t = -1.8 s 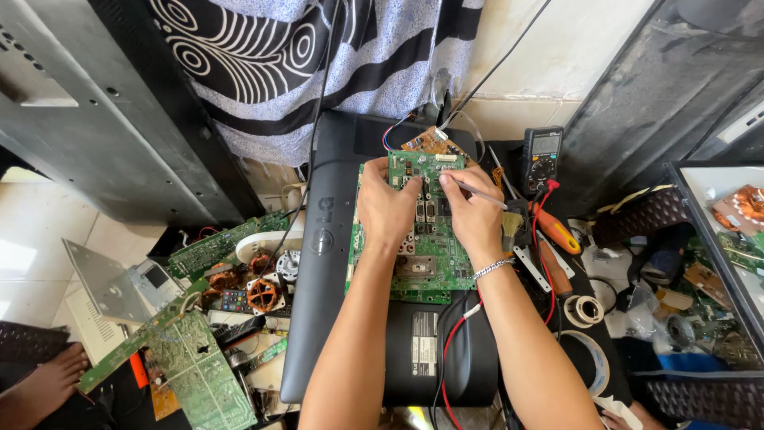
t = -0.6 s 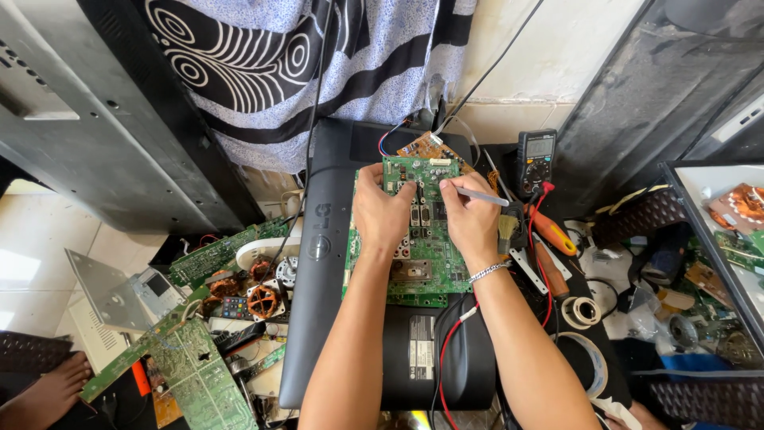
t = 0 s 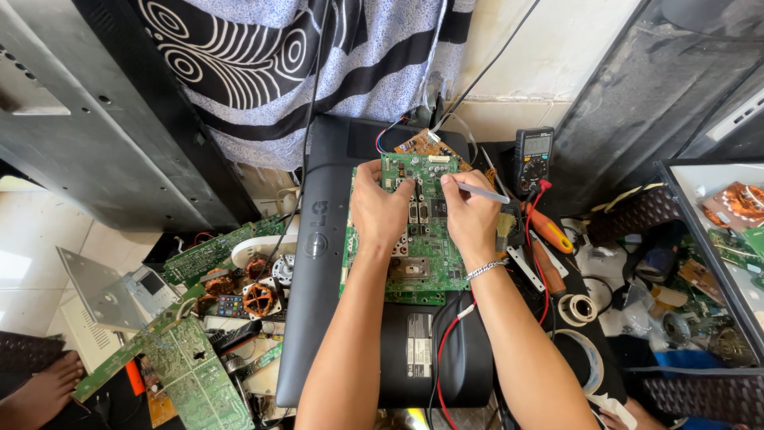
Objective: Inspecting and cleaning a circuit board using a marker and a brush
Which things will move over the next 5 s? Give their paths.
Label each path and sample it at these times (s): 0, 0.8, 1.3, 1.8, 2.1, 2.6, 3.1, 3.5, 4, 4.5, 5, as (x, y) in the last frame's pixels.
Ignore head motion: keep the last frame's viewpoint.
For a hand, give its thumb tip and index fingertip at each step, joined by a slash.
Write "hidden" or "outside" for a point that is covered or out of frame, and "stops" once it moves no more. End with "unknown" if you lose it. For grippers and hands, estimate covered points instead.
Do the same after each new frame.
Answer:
silver metal tweezers: (479, 191) (476, 197) (473, 200) (464, 202) (460, 205) (463, 206) (456, 203) (457, 207) (455, 208) (452, 212) (480, 204)
right hand: (447, 177)/(444, 184) (451, 175)/(455, 168) (452, 178)/(453, 171) (443, 179)/(439, 175) (439, 180)/(438, 176) (439, 181)/(437, 179) (435, 184)/(437, 177) (439, 187)/(438, 183) (438, 188)/(438, 183) (442, 193)/(439, 190) (461, 181)/(460, 174)

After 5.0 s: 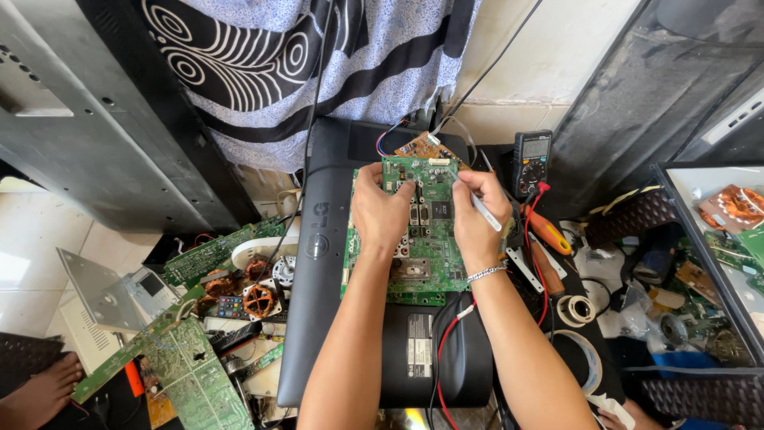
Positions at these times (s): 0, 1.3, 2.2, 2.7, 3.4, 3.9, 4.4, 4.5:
silver metal tweezers: (480, 205) (483, 207) (488, 204) (486, 206) (486, 201) (490, 201) (494, 197) (495, 197)

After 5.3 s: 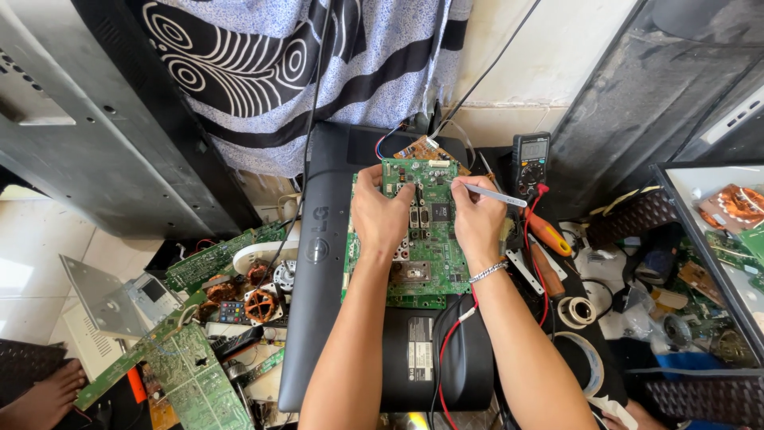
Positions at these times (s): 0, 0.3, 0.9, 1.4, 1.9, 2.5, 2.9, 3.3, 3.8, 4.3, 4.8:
right hand: (456, 183)/(454, 181) (455, 184)/(453, 182) (455, 186)/(453, 183) (454, 187)/(452, 184) (452, 187)/(449, 184) (451, 187)/(450, 184) (443, 186)/(442, 183) stops

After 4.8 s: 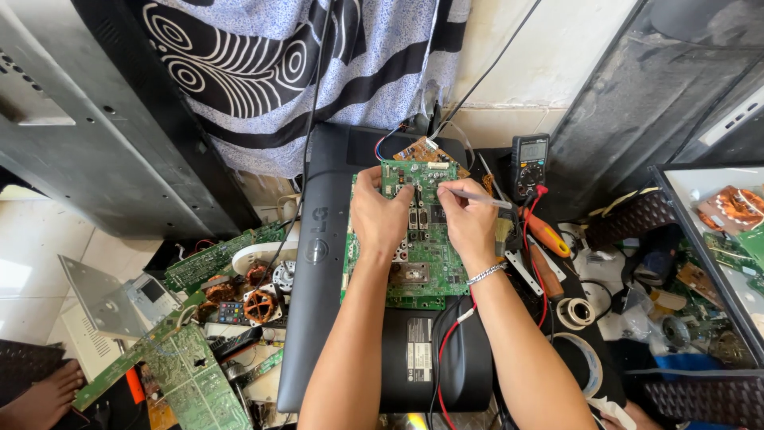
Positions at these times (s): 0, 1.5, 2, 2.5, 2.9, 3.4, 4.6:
right hand: (440, 190)/(438, 188) (437, 188)/(439, 181) (443, 179)/(440, 178) (450, 177)/(444, 178) (446, 192)/(440, 196) stops

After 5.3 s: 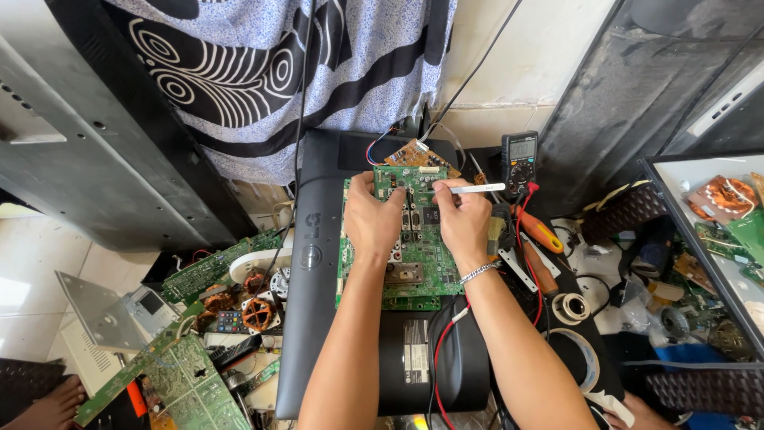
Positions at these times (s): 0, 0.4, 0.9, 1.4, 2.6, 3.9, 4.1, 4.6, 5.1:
right hand: (438, 188)/(432, 186) (439, 184)/(434, 180) (438, 186)/(433, 183) (439, 185)/(439, 183) (451, 179)/(448, 182) (436, 185)/(435, 194) stops

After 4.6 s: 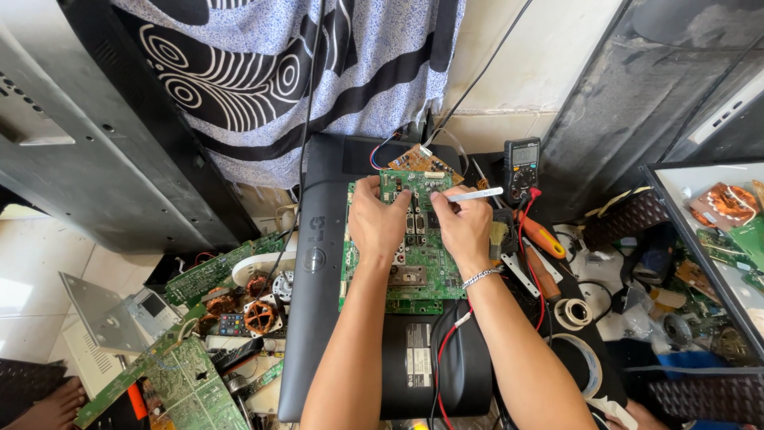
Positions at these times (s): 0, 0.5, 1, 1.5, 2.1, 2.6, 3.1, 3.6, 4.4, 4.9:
silver metal tweezers: (472, 195) (476, 195) (481, 192) (488, 196) (488, 195) (469, 198) (473, 196) (480, 197) (466, 197) (477, 197)
right hand: (434, 193)/(436, 201) (441, 193)/(439, 202) (445, 193)/(441, 201) (451, 191)/(448, 201) (454, 190)/(452, 196) (432, 190)/(431, 192) (440, 191)/(439, 187) (448, 186)/(447, 183) (433, 191)/(432, 189) (446, 186)/(444, 182)

